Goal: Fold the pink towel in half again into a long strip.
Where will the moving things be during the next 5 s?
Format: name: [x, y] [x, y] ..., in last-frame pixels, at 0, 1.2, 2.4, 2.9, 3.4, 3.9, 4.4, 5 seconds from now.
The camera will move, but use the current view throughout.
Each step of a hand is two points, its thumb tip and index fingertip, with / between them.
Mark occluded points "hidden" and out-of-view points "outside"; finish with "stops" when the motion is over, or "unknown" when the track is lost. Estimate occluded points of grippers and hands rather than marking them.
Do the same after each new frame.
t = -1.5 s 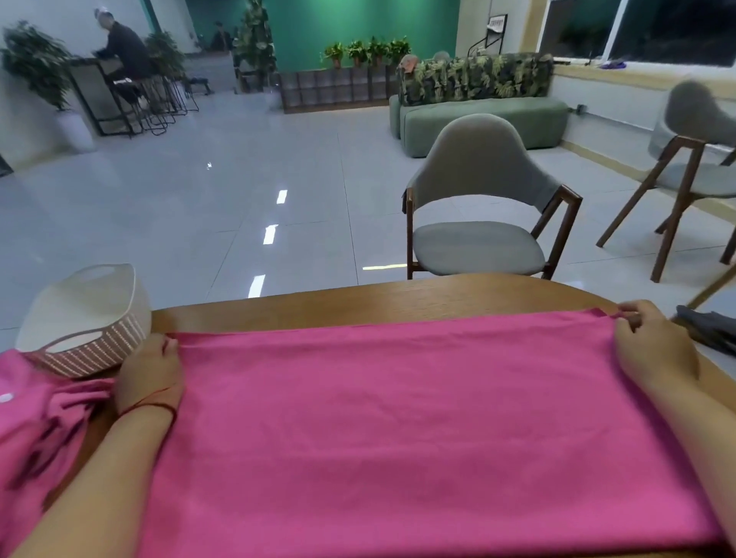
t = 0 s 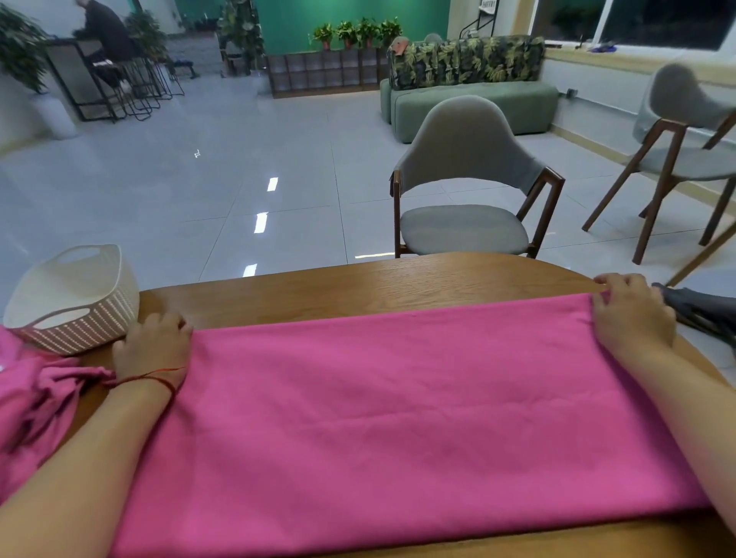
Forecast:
left hand: [186, 328]/[180, 335] [188, 325]/[182, 333] [238, 333]/[240, 318] [257, 326]/[256, 327] [252, 318]/[250, 320] [335, 363]/[329, 333] [235, 330]/[226, 312] [247, 429]/[234, 383]
right hand: [598, 293]/[599, 285] [455, 313]/[448, 307] [562, 316]/[575, 303] [482, 333]/[492, 307] [483, 333]/[493, 308] [361, 369]/[365, 330] [548, 310]/[577, 298] [414, 440]/[424, 379]

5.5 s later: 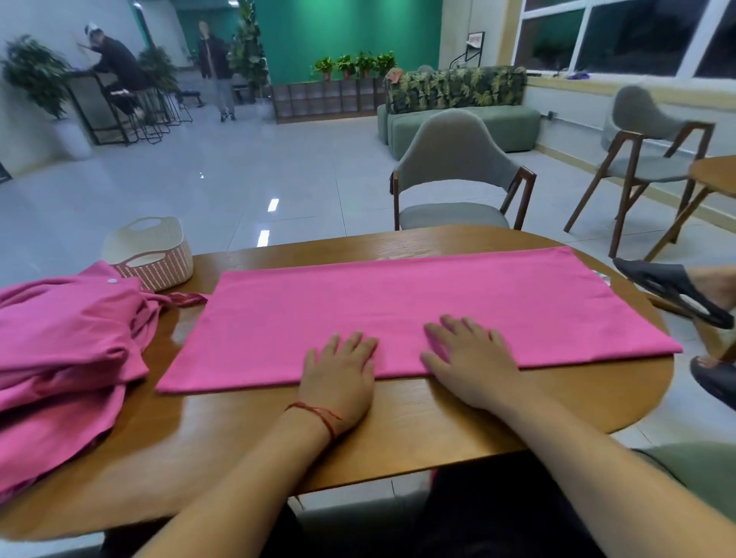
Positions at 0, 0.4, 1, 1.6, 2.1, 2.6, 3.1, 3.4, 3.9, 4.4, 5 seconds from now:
pink towel: [403, 313] [404, 314] [403, 317] [403, 317] [404, 316] [408, 313] [411, 314] [409, 316] [412, 316] [408, 299] [401, 283]
left hand: [373, 361]/[375, 335] [312, 370]/[323, 338] [183, 393]/[200, 355] [392, 373]/[385, 370] [411, 364]/[403, 362] [329, 370]/[338, 360] [229, 375]/[244, 364] [185, 390]/[210, 371] [232, 382]/[237, 375] [228, 317]/[231, 315] [269, 262]/[269, 266]
right hand: [422, 353]/[426, 324] [452, 362]/[440, 329] [649, 352]/[635, 327] [436, 376]/[429, 366] [444, 368]/[438, 362] [511, 366]/[488, 357] [566, 359]/[551, 357] [576, 360]/[556, 361] [555, 362]/[547, 358] [555, 297]/[545, 294] [494, 249]/[487, 249]

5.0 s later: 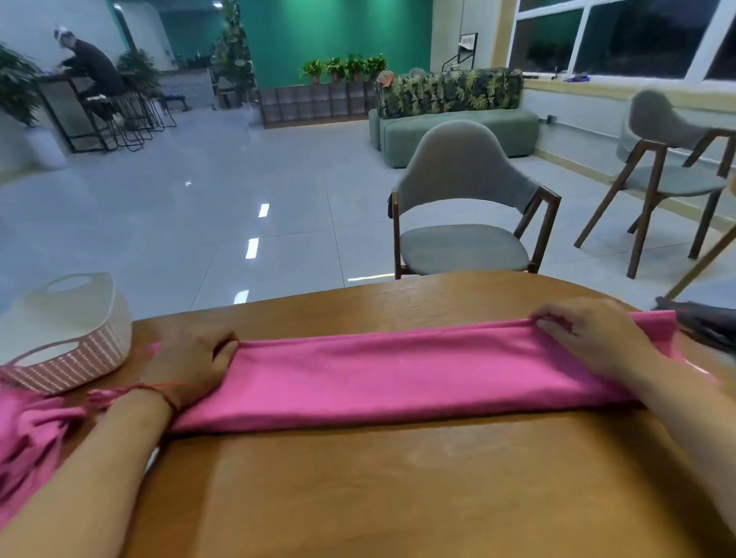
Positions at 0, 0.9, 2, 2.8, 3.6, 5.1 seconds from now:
pink towel: [414, 373] [405, 375] [406, 374] [407, 369] [406, 368] [400, 366]
left hand: [233, 343]/[231, 350] [205, 346]/[203, 349] [184, 349]/[195, 346] [176, 351]/[187, 347] [182, 349]/[184, 345] [375, 358]/[375, 331]
right hand: [540, 323]/[530, 322] [546, 324]/[547, 327] [616, 327]/[603, 313] [621, 305]/[611, 301] [628, 301]/[619, 301] [418, 369]/[405, 331]

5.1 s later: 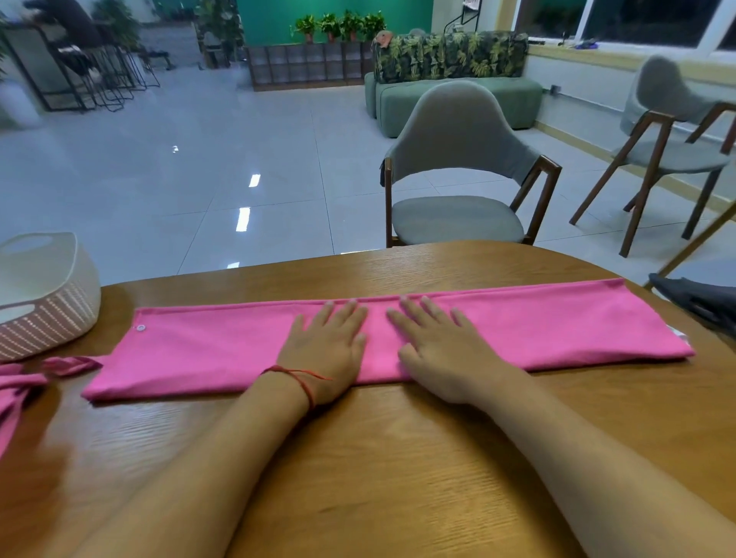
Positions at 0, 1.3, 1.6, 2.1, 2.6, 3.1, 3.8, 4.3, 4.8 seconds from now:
left hand: [359, 329]/[360, 301] [157, 400]/[155, 361] [271, 402]/[271, 355] [359, 411]/[360, 364] [374, 410]/[376, 353] [121, 408]/[104, 376] [171, 395]/[140, 374] [244, 351]/[244, 319] [346, 332]/[343, 299]
right hand: [404, 341]/[393, 301] [426, 414]/[419, 353] [375, 418]/[381, 353] [371, 424]/[377, 364] [387, 414]/[387, 358] [620, 375]/[632, 334] [624, 368]/[645, 339] [503, 345]/[499, 311] [398, 340]/[396, 302]

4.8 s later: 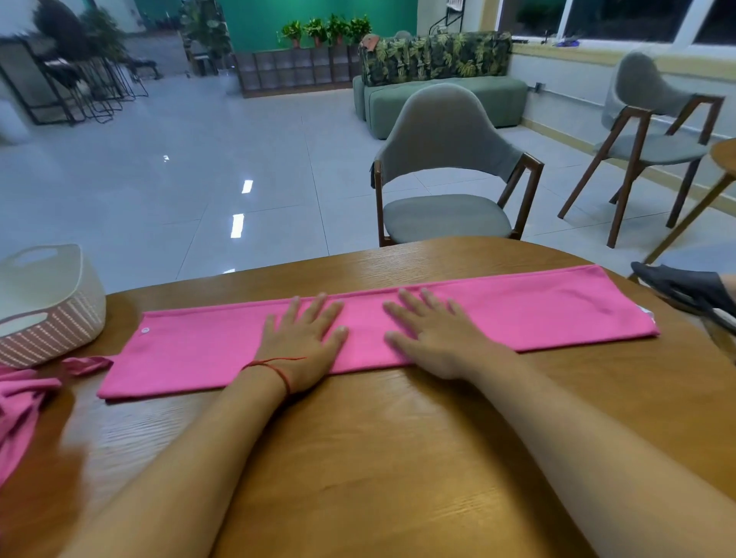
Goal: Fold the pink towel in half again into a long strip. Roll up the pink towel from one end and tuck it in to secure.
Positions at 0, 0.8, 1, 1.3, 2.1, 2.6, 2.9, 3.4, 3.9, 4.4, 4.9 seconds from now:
pink towel: [374, 329] [381, 325] [384, 326] [390, 329] [361, 359] [325, 339] [320, 341] [317, 371] [312, 404] stops
left hand: [341, 325]/[337, 296] [201, 309]/[178, 311] [261, 322]/[247, 314] [294, 316]/[279, 291] [342, 283]/[323, 260] [322, 252]/[320, 254] [324, 257]/[326, 246] [332, 344]/[343, 315] outside/[355, 484] outside/[320, 547] outside/[312, 544]
right hand: [390, 331]/[388, 296] [519, 289]/[522, 263] [490, 302]/[470, 283] [488, 333]/[476, 302] [358, 404]/[343, 346] [285, 363]/[292, 310] [282, 360]/[292, 310] [302, 500]/[294, 419] outside/[356, 550] [363, 537]/[372, 525] [381, 537]/[367, 521]

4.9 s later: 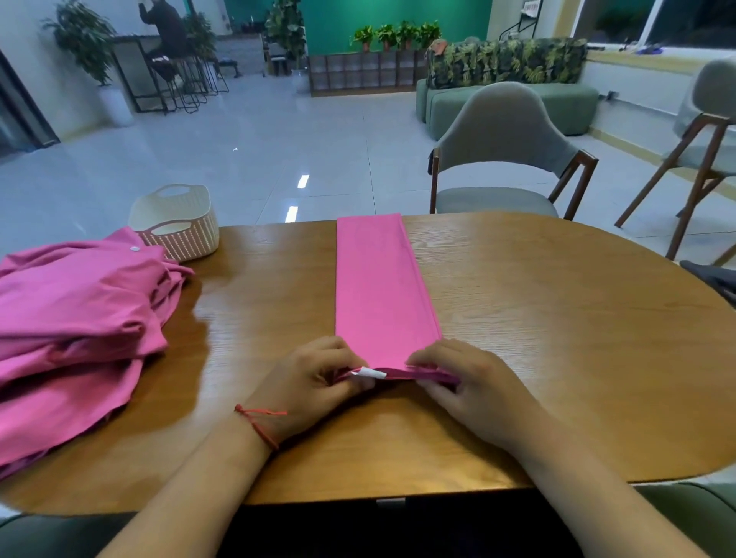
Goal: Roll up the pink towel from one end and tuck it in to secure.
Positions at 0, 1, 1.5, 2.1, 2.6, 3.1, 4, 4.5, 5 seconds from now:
pink towel: [379, 283] [378, 297] [378, 293] [379, 300] [380, 301] [380, 303] [381, 303] [381, 304] [381, 297]
left hand: [372, 380]/[372, 371] [349, 385]/[367, 381] [355, 359]/[349, 364] [342, 378]/[358, 372] [344, 363]/[340, 355] [348, 385]/[341, 366] [338, 354]/[334, 373] [335, 374]/[353, 366] [343, 355]/[340, 344]
right hand: [419, 382]/[411, 366] [442, 377]/[420, 380] [422, 361]/[419, 363] [446, 369]/[432, 370] [437, 362]/[433, 358] [442, 368]/[436, 362] [428, 366]/[441, 373] [425, 363]/[444, 372] [430, 372]/[426, 349]

